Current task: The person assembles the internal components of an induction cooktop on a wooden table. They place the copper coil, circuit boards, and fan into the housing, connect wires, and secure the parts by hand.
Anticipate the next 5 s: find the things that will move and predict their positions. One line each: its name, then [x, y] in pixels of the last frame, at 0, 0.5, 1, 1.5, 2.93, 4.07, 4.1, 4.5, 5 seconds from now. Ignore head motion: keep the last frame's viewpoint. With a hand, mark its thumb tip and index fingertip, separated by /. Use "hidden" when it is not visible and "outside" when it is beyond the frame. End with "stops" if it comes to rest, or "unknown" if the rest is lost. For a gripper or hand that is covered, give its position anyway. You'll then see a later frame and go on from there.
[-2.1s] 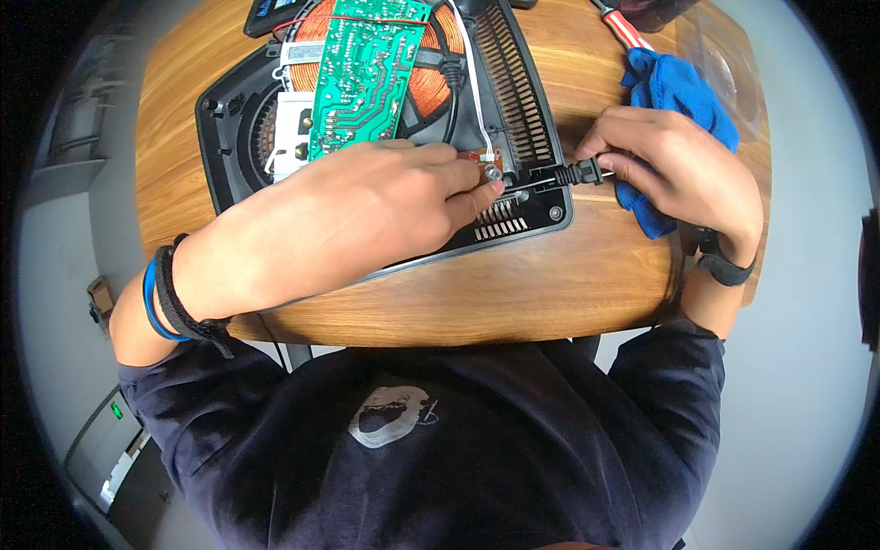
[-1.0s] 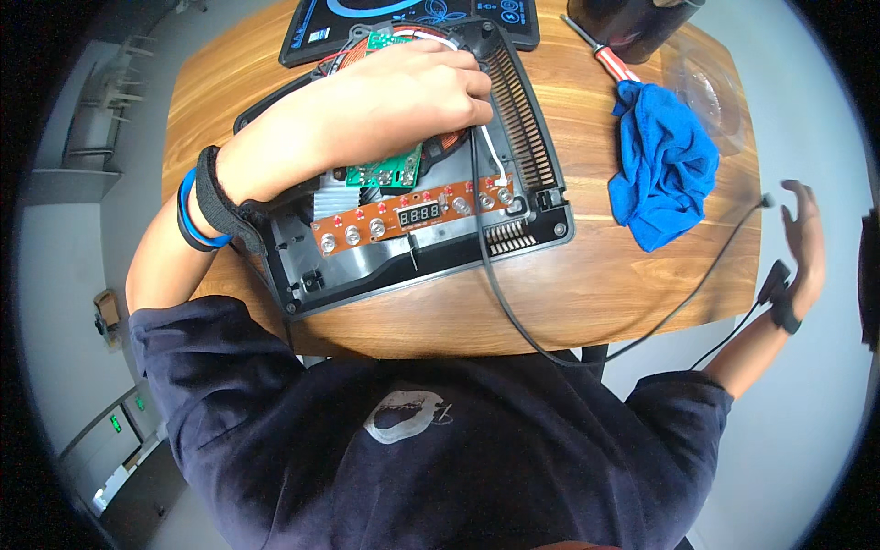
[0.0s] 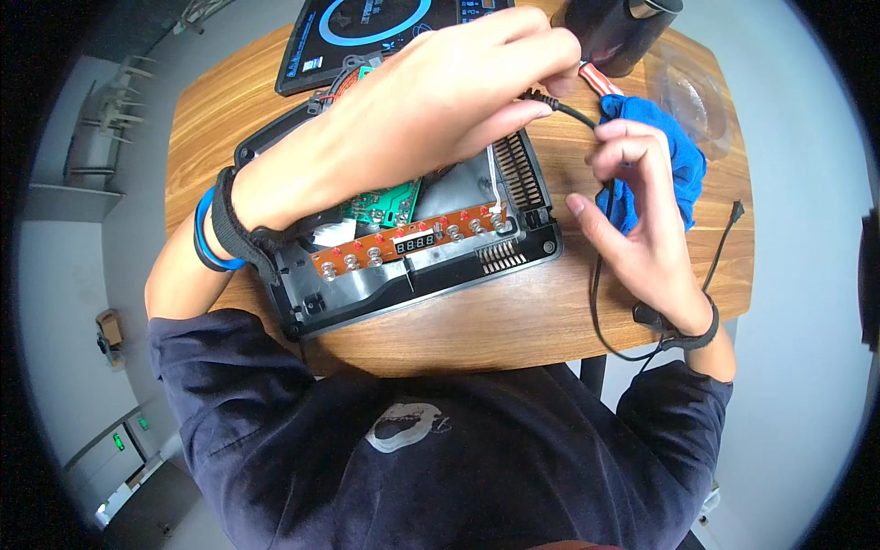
black power cord with plug: [605, 220] [594, 239] [588, 237] [608, 262] [541, 263] [541, 263] [541, 263] [541, 263] [556, 246]
main circuit board with heat sink: [388, 186] [412, 179] [424, 169] [409, 165] [374, 138] [376, 137] [375, 137] [375, 136] [419, 98]
long orange display control board: [414, 243] [414, 243] [414, 243] [414, 243] [480, 144] [591, 143] [595, 148] [538, 44] [538, 44]
left hand: [531, 115]/[549, 80] [451, 145]/[496, 81] [416, 162]/[442, 76] [424, 153]/[464, 74] [385, 128]/[422, 41] [393, 120]/[415, 45] [394, 117]/[414, 45] [381, 103]/[395, 41] [453, 194]/[433, 103]
right hand: [568, 205]/[593, 161] [573, 153]/[570, 114] [585, 158]/[582, 132] [575, 208]/[578, 174] [576, 48]/[558, 50] [567, 140]/[499, 73] [576, 130]/[502, 57] [562, 63]/[539, 55] [514, 161]/[485, 122]

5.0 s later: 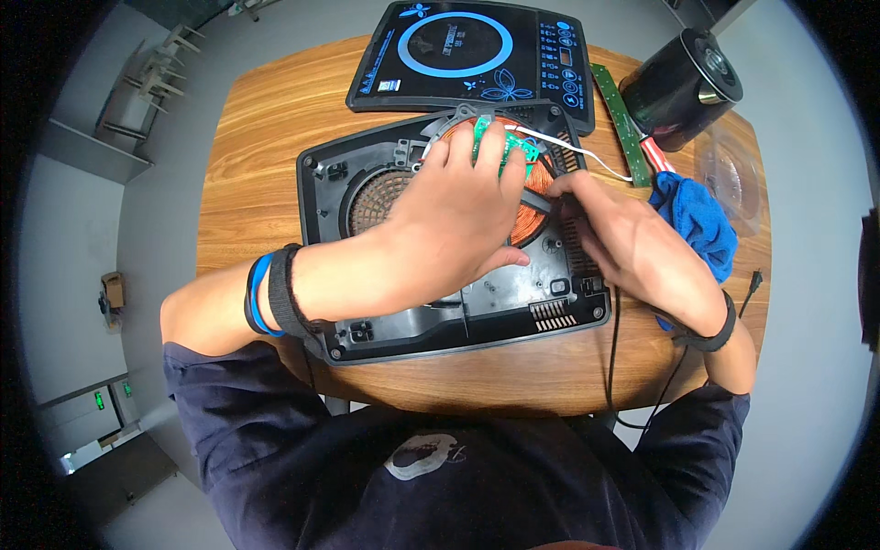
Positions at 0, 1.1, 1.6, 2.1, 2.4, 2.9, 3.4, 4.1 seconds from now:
black power cord with plug: [615, 323] [673, 334] [639, 316] [618, 316] stops
main circuit board with heat sink: [498, 148] [491, 132] [491, 117] [434, 127] [433, 145] [453, 168] [464, 177] [457, 179]
long orange display control board: [622, 124] [622, 124] [622, 124] [622, 124] [602, 128] [617, 144] [605, 189] [607, 164]
left hand: [511, 248]/[509, 156] [391, 151]/[429, 149] [437, 114]/[453, 99] [419, 92]/[429, 77] [415, 112]/[419, 98] [451, 131]/[454, 112] [518, 132]/[528, 110] [498, 136]/[500, 119]
right hand: [577, 228]/[559, 188] [615, 147]/[599, 121] [601, 187]/[609, 158] [614, 189]/[615, 177] [608, 194]/[614, 184] [604, 162]/[608, 156] [584, 156]/[587, 155] [622, 204]/[600, 184]

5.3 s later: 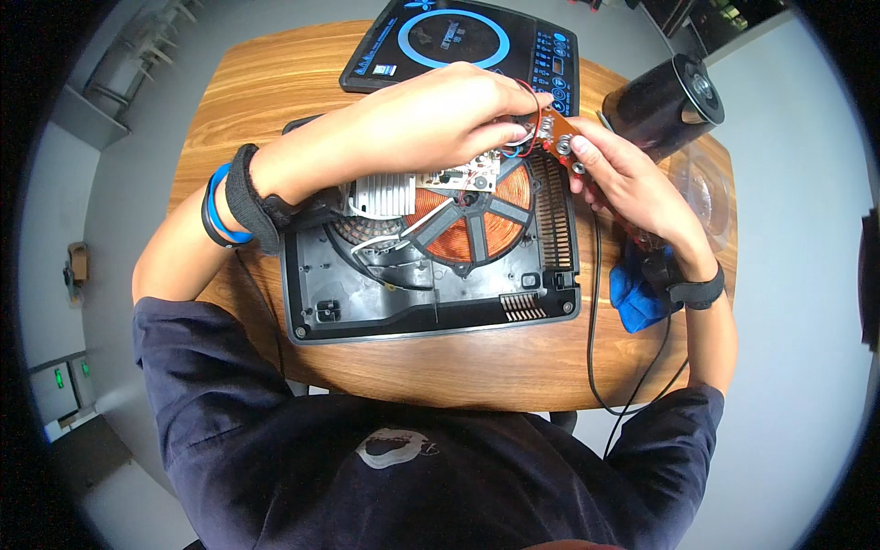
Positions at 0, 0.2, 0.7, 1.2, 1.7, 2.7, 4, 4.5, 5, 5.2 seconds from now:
long orange display control board: [594, 179] [585, 171] [568, 134] [573, 106] [567, 106] [570, 113] [553, 95] [508, 85] [445, 72] [375, 22]
left hand: [516, 131]/[542, 97] [515, 133]/[531, 105] [484, 119]/[485, 105] [484, 120]/[525, 90] [480, 107]/[524, 76] [484, 114]/[554, 75] [503, 115]/[521, 87] [483, 91]/[488, 74] [400, 76]/[435, 54] [353, 50]/[381, 23]
right hand: [570, 143]/[547, 126] [551, 148]/[530, 137] [575, 153]/[563, 131] [582, 124]/[574, 100] [568, 128]/[563, 107] [575, 133]/[572, 107] [559, 112]/[547, 81] [541, 103]/[534, 93] [564, 126]/[575, 106] [563, 134]/[570, 120]

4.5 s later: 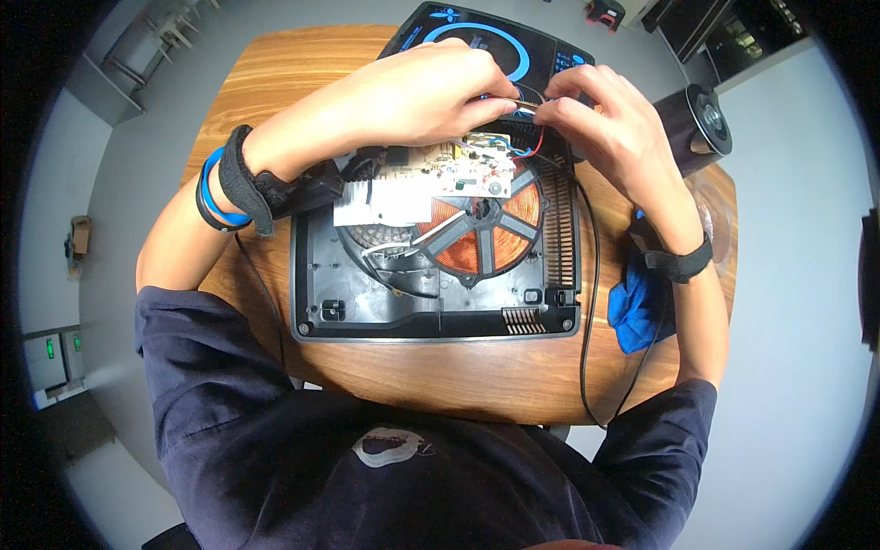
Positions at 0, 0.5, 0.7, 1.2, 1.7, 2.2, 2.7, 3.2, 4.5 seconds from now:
black power cord with plug: [593, 305] [593, 305] [593, 305] [593, 305] [593, 305] [593, 305] [593, 305] [593, 305] [608, 326]
main circuit board with heat sink: [440, 170] [440, 170] [440, 170] [440, 170] [440, 170] [476, 169] [459, 173] [453, 165] [459, 189]
long orange display control board: [527, 106] [469, 88] [407, 31] [305, 166] [360, 244] stops
round copper induction coil: [481, 210] [481, 210] [481, 210] [481, 210] [481, 210] [481, 210] [481, 210] [477, 211] [508, 245]
left hand: [502, 109]/[508, 92] [424, 87]/[459, 68] [380, 56]/[409, 31] [289, 194]/[329, 116] [282, 200]/[270, 193] [373, 203]/[423, 160] [381, 230]/[451, 141] [385, 219]/[456, 139] [374, 223]/[445, 159]
right hand: [556, 125]/[551, 116] [576, 149]/[588, 131] [573, 156]/[581, 143] [570, 166]/[565, 150] [616, 263]/[613, 230] [590, 312]/[586, 267] [572, 246]/[560, 200] [553, 236]/[522, 173] [571, 230]/[557, 207]

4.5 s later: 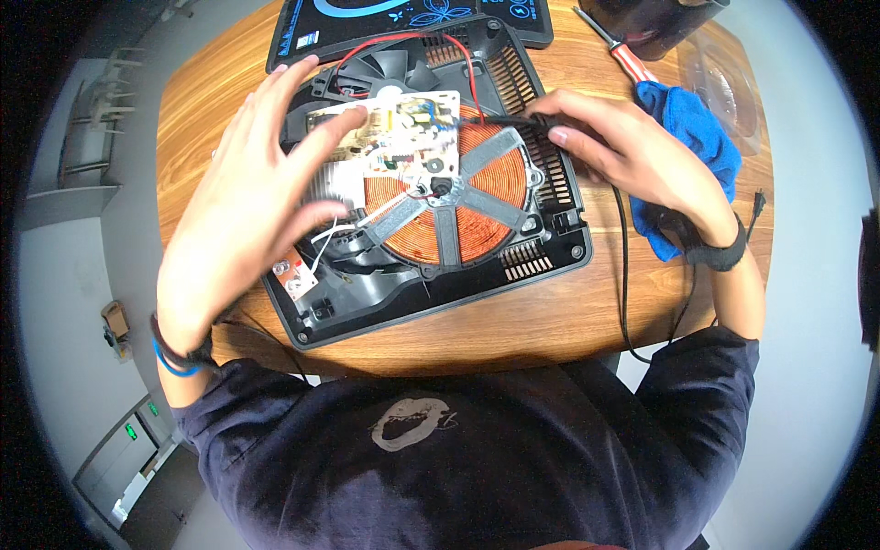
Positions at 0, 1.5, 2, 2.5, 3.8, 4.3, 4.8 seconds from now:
black power cord with plug: [624, 261] [651, 317] [645, 310] [632, 270] [661, 233] [642, 233] [642, 233]
main circuit board with heat sink: [392, 137] [429, 139] stops
round copper induction coil: [443, 188] [443, 188] [443, 188] [443, 188] [443, 188] [468, 158] [457, 155]
blue cloth: [687, 151] [687, 151] [687, 151] [687, 151] [724, 174] [726, 183] [726, 183]
left hand: [322, 211]/[359, 113] [397, 289]/[419, 237] [489, 268]/[528, 232] [488, 273]/[530, 229] [502, 257]/[533, 220] [387, 267]/[410, 211] [357, 179]/[355, 71]
right hand: [554, 136]/[529, 112] [572, 213]/[565, 194] [569, 227]/[565, 205] [613, 259]/[602, 218] [649, 212]/[649, 181] [515, 156]/[480, 85] [510, 162]/[481, 81]

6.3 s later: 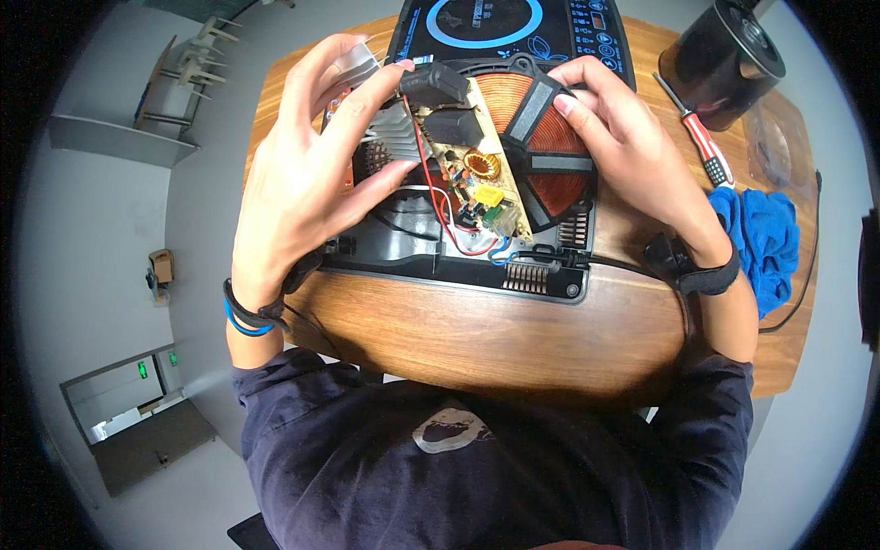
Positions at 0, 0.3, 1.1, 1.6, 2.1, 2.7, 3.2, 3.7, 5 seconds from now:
main circuit board with heat sink: [454, 151] [451, 161] [438, 180] [430, 177] [424, 187] [391, 208] [391, 208] [395, 204] [424, 203]
round copper induction coil: [523, 148] [513, 145] [496, 64] [485, 57] [448, 87] [395, 123] [411, 81] [409, 66] [424, 95]
left hand: [398, 158]/[412, 70] [386, 155]/[395, 73] [372, 154]/[375, 129] [361, 185]/[377, 123] [366, 197]/[369, 134] [384, 185]/[401, 74] [410, 118]/[435, 69] [407, 90]/[420, 51] [378, 155]/[355, 137]
right hand: [555, 101]/[546, 90] [563, 87]/[551, 68] outside outside [528, 51]/[516, 15] [522, 109]/[490, 99] [500, 145]/[506, 116] [481, 221]/[414, 159] [497, 105]/[485, 75]

